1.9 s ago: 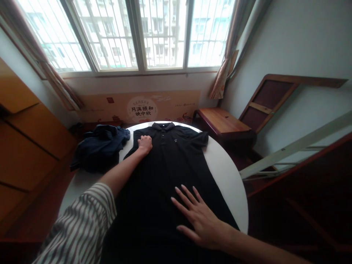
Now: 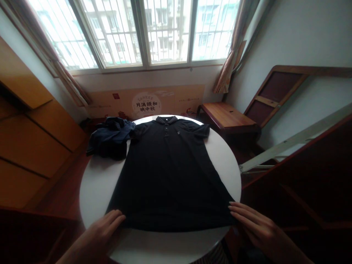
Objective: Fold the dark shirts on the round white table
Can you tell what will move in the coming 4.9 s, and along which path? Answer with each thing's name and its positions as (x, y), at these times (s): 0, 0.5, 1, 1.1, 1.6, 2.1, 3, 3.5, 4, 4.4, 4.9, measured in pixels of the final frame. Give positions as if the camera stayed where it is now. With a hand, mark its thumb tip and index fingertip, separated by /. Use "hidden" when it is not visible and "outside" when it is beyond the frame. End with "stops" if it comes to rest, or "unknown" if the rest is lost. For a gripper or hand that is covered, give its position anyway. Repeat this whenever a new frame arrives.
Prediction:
left hand: (111, 231)/(128, 221) (159, 176)/(158, 177) (172, 159)/(173, 154) (172, 159)/(174, 154) (146, 138)/(144, 133) (131, 124)/(133, 122) (123, 127)/(124, 124) (127, 130)/(125, 125) (126, 128)/(124, 123) (121, 125)/(124, 121) (142, 191)/(145, 185)
right hand: (246, 220)/(228, 215) (217, 145)/(215, 144) (205, 123)/(207, 123) (207, 127)/(211, 125) (169, 154)/(168, 146) (139, 240)/(136, 212) (180, 149)/(180, 151) (122, 172)/(127, 164) (115, 187)/(116, 182) (116, 255)/(109, 221) (190, 239)/(176, 222)

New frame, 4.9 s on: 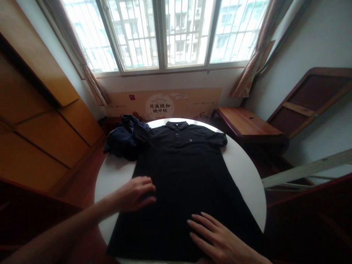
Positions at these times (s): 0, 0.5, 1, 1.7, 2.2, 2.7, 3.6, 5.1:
left hand: (153, 197)/(156, 190) (117, 247)/(142, 236) (115, 262)/(136, 257) (169, 127)/(170, 128) (172, 127)/(167, 125) (171, 129)/(169, 122) (152, 187)/(153, 171) (181, 168)/(182, 160)
right hand: (202, 262)/(188, 238) (254, 250)/(224, 236) (287, 257)/(250, 237) (187, 128)/(187, 130) (181, 128)/(187, 125) (185, 129)/(186, 124) (219, 226)/(212, 196) (218, 129)/(220, 128)

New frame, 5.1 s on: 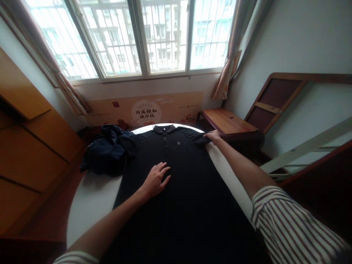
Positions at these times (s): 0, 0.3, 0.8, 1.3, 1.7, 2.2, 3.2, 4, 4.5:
right hand: (203, 133)/(205, 131) (194, 139)/(190, 135) (187, 146)/(186, 141) (186, 128)/(189, 127) (186, 127)/(188, 125) (172, 133)/(174, 129) (192, 226)/(182, 201) (193, 227)/(183, 200) (195, 230)/(185, 202)

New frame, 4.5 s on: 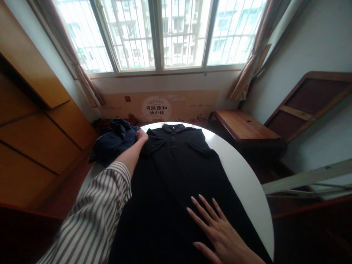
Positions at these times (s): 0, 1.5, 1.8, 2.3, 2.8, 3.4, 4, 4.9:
black polo shirt: (174, 182) (174, 194) stops
left hand: (156, 131)/(154, 127) (109, 262)/(134, 251) outside (88, 263)/outside outside (168, 179)/(167, 179) (144, 205)/(149, 184) outside
right hand: (198, 243)/(190, 210) outside outside outside/(233, 246) outside/(259, 252) (188, 181)/(185, 179) (198, 227)/(187, 202) outside

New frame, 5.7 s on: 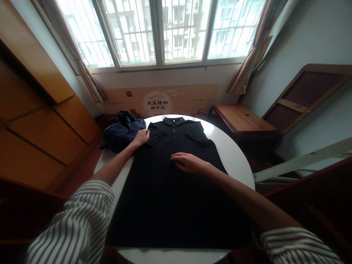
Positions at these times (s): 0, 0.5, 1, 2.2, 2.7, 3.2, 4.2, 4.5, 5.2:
black polo shirt: (175, 174) (175, 172) (174, 172) (176, 168) (164, 168) (153, 166) (154, 175) (153, 171) (160, 168)
left hand: (149, 133)/(150, 134) (149, 126)/(147, 126) (159, 130)/(160, 126) (224, 209)/(234, 213) (154, 203)/(143, 211) (115, 226)/(113, 230) (154, 128)/(147, 126) (159, 127)/(155, 125) (168, 123)/(163, 122)

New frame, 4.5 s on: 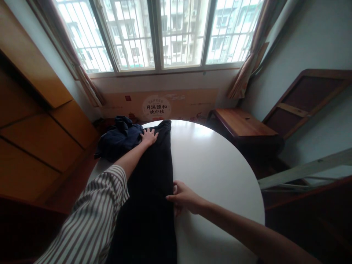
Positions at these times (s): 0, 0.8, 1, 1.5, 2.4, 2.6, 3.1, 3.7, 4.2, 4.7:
black polo shirt: (151, 182) (159, 178) (159, 178) (180, 176) (182, 180) (181, 179) (180, 178) (178, 173) (179, 176) (179, 177)
left hand: (158, 134)/(153, 131) (167, 128)/(162, 127) (166, 127)/(164, 127) unknown
right hand: (165, 198)/(169, 188) (174, 200)/(174, 195) (175, 200)/(175, 195) (207, 195)/(210, 181) (235, 253)/(220, 247) (212, 221)/(213, 218) (161, 178)/(159, 163) (181, 190)/(174, 191) (180, 141)/(180, 135) (184, 142)/(184, 137)

